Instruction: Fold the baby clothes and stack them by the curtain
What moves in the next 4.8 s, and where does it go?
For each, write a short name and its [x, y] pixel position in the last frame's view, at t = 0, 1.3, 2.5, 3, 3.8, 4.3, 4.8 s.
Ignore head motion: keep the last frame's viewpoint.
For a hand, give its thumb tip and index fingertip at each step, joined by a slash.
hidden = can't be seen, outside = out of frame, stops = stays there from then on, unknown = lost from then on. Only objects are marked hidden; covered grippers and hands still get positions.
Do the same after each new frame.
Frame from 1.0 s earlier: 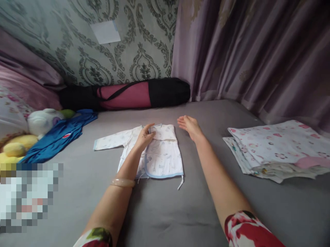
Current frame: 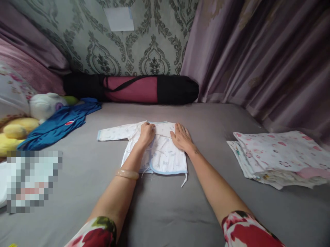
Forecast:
left hand: [152, 130]/[156, 128] [127, 128]/[129, 127] [104, 133]/[99, 133] [105, 133]/[104, 133] [103, 121]/[100, 121] [124, 111]/[124, 117] [132, 121]/[135, 118]
right hand: [172, 132]/[176, 125] [158, 132]/[161, 125] [133, 133]/[138, 125] [137, 124]/[136, 125] [130, 134]/[133, 126] [137, 129]/[135, 124] [160, 119]/[149, 124]

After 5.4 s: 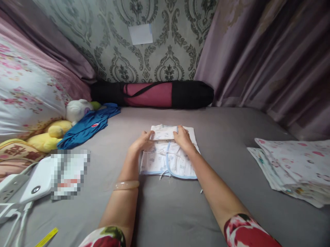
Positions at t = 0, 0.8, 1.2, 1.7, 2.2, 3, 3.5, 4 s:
left hand: [152, 143]/[156, 135] [162, 135]/[162, 129] [162, 135]/[157, 128] [166, 137]/[161, 130] [161, 135]/[155, 129] [167, 137]/[165, 131] [169, 159]/[169, 147] [162, 162]/[159, 148]
right hand: [175, 132]/[175, 129] [164, 138]/[163, 130] [166, 136]/[166, 129] [171, 135]/[173, 128] [181, 132]/[188, 127] [170, 137]/[170, 131] [173, 161]/[171, 148] [184, 167]/[182, 153]

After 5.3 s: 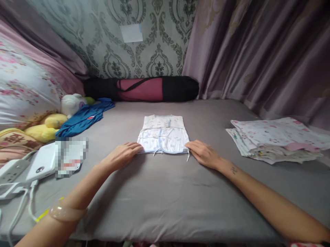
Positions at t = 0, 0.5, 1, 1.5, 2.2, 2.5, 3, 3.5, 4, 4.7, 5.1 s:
white baby shirt with blue trim: [163, 134] [164, 134] [164, 127] [164, 123] stops
left hand: [136, 153]/[145, 151] [139, 150]/[144, 147] [142, 131]/[143, 132] [144, 114]/[145, 114] [145, 116]/[145, 118] [145, 116]/[144, 118] [160, 119]/[160, 116] [161, 122]/[159, 118] [163, 118]/[162, 114] [162, 121]/[159, 117] [158, 120]/[154, 116]
right hand: [192, 150]/[184, 149] [192, 151]/[183, 147] [190, 136]/[184, 133] [184, 117]/[182, 114] [183, 117]/[183, 118] [183, 117]/[183, 118] [166, 122]/[164, 116] [163, 125]/[160, 118] [165, 120]/[163, 115] [165, 122]/[165, 117] [168, 121]/[169, 116]

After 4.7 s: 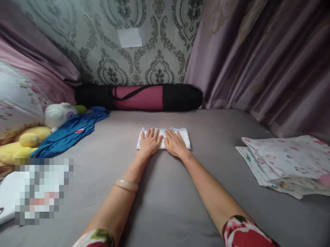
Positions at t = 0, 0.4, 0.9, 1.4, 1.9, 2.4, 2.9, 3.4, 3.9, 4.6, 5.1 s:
left hand: [161, 136]/[158, 130] [158, 135]/[153, 129] [151, 134]/[145, 128] [150, 133]/[146, 126] [151, 135]/[148, 129] [140, 128]/[141, 125] [138, 128]/[139, 124] [138, 127]/[140, 124] [151, 128]/[152, 125] [150, 133]/[151, 129] [146, 135]/[149, 130]
right hand: [165, 138]/[165, 131] [169, 136]/[170, 130] [176, 134]/[178, 128] [176, 133]/[178, 126] [172, 135]/[174, 128] [158, 137]/[159, 131] [153, 138]/[155, 130] [140, 137]/[142, 128] [157, 134]/[159, 126] [177, 130]/[176, 127] [181, 131]/[178, 130]

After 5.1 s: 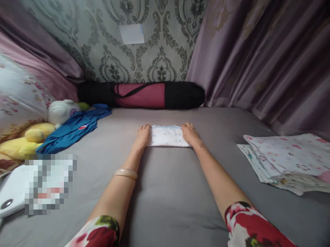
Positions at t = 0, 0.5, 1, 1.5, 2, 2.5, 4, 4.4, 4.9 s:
white baby shirt with blue trim: [168, 136] [166, 134] [170, 136] [171, 164] stops
left hand: [148, 132]/[151, 127] [149, 128]/[150, 127] [145, 131]/[146, 128] [139, 177]/[151, 176] [165, 168]/[169, 155] [170, 167]/[167, 150] [167, 162]/[165, 150] [164, 160]/[160, 149] [162, 161]/[156, 148]
right hand: [183, 129]/[180, 128] [184, 129]/[182, 126] [202, 134]/[198, 131] [207, 176]/[197, 178] [175, 166]/[170, 151] [172, 166]/[167, 151] [171, 163]/[169, 149] [175, 162]/[175, 149] [180, 160]/[181, 148]

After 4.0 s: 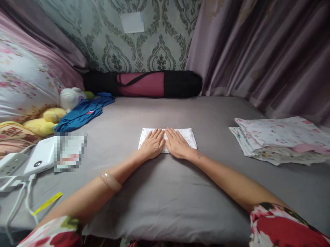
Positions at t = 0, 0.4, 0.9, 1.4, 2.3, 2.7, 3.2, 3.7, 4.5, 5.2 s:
left hand: [164, 140]/[163, 132] [162, 139]/[159, 130] [160, 139]/[156, 130] [154, 138]/[152, 129] [142, 132]/[145, 128] [141, 132]/[145, 128] [142, 132]/[144, 127] [162, 141]/[163, 132] [151, 138]/[147, 128] [149, 140]/[143, 141]
right hand: [168, 140]/[167, 130] [171, 140]/[172, 130] [176, 138]/[178, 130] [183, 137]/[184, 129] [161, 139]/[161, 130] [151, 138]/[152, 128] [153, 136]/[154, 126] [165, 142]/[164, 131] [191, 127]/[185, 125] [188, 139]/[194, 144]

